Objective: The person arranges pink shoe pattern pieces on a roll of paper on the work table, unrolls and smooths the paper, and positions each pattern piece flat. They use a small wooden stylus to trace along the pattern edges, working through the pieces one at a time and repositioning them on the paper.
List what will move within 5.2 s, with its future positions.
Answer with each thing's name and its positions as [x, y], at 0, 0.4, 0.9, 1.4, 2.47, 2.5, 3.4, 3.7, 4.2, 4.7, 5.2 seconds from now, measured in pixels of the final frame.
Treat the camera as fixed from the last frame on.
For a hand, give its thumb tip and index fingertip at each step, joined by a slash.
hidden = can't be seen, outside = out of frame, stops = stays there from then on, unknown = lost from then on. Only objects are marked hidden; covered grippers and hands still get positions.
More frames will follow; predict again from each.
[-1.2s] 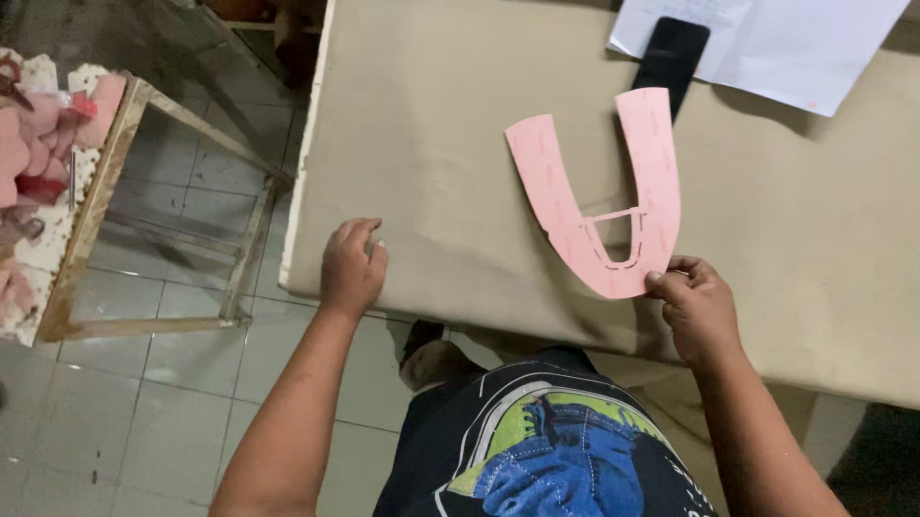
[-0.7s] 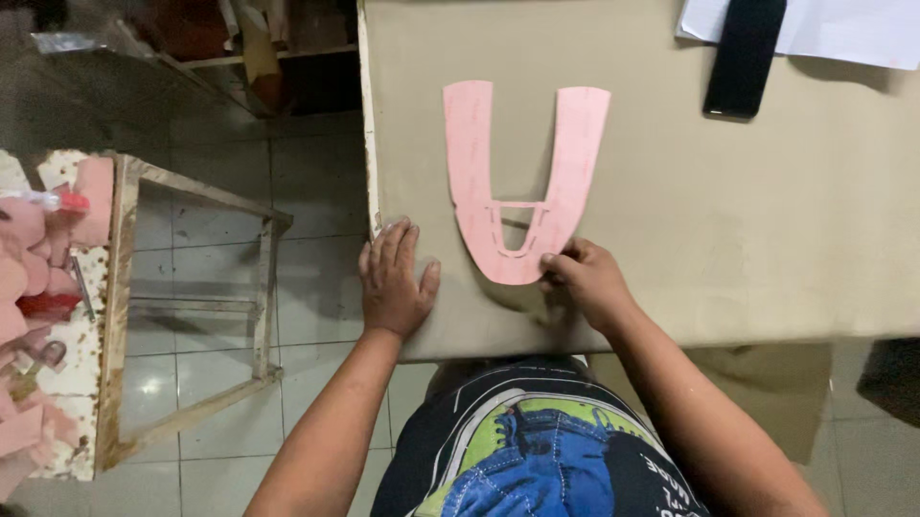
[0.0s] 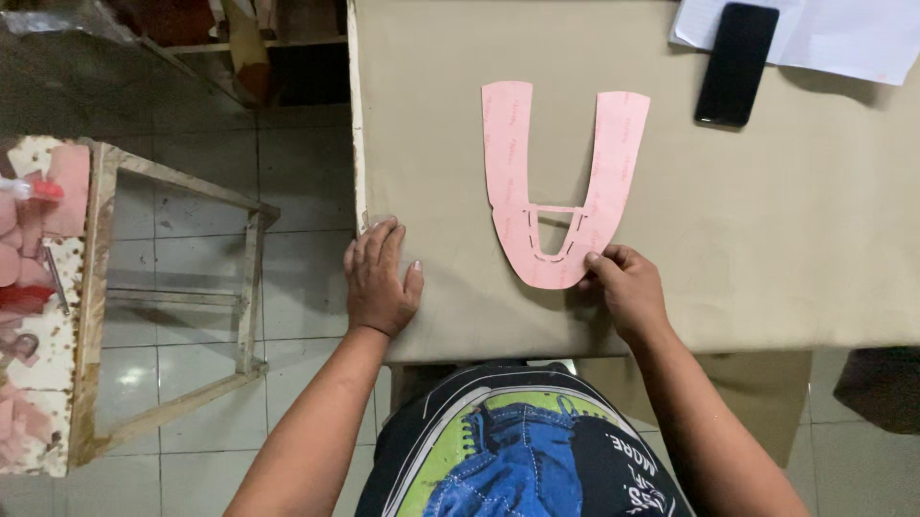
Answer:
pink U-shaped shoe pattern piece: [556, 210] [450, 182] [443, 184] [441, 174] [440, 169] [440, 169] [440, 168] [439, 166] [442, 156] stops
left hand: [417, 268]/[399, 227] [419, 271]/[394, 222] [425, 269]/[402, 216] [423, 258]/[395, 209] [429, 254]/[394, 197] [430, 254]/[392, 195] [436, 254]/[395, 189] [435, 254]/[392, 188] [426, 249]/[399, 196] [434, 243]/[400, 191] [432, 243]/[396, 189]
right hand: [588, 254]/[582, 256] [485, 231]/[492, 228] [489, 227]/[498, 242] [532, 119]/[551, 86] [534, 112]/[550, 71] [535, 110]/[550, 71] [511, 90]/[536, 52] [533, 82]/[537, 53] [534, 68]/[530, 45] [537, 66]/[526, 40] [527, 61]/[535, 44]

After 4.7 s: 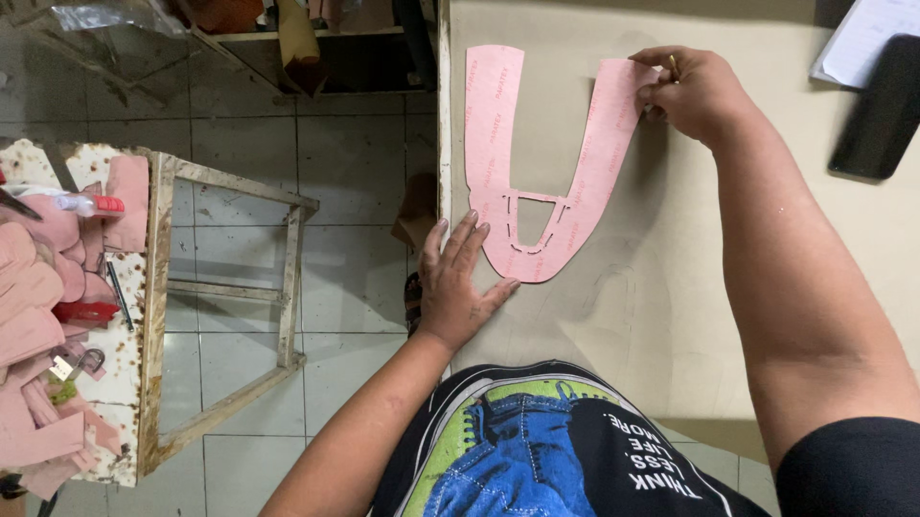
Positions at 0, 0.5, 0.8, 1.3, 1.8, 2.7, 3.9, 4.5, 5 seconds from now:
small thin stylus: [673, 66] [674, 58] [673, 63] [679, 65] [681, 71] hidden hidden [478, 120] [472, 48]
left hand: [516, 284]/[484, 227] [513, 283]/[479, 226] [512, 284]/[477, 226] [512, 287]/[482, 228] [510, 287]/[493, 238] [521, 258]/[502, 217] [510, 221]/[488, 183] [510, 204]/[490, 151] [491, 194]/[485, 132]
right hand: [645, 91]/[633, 59] [635, 85]/[645, 65] [632, 91]/[643, 69] [640, 93]/[644, 73] [642, 102]/[650, 82] [499, 175]/[496, 169] [475, 153]/[481, 151] [477, 102]/[482, 98] [471, 46]/[478, 44]

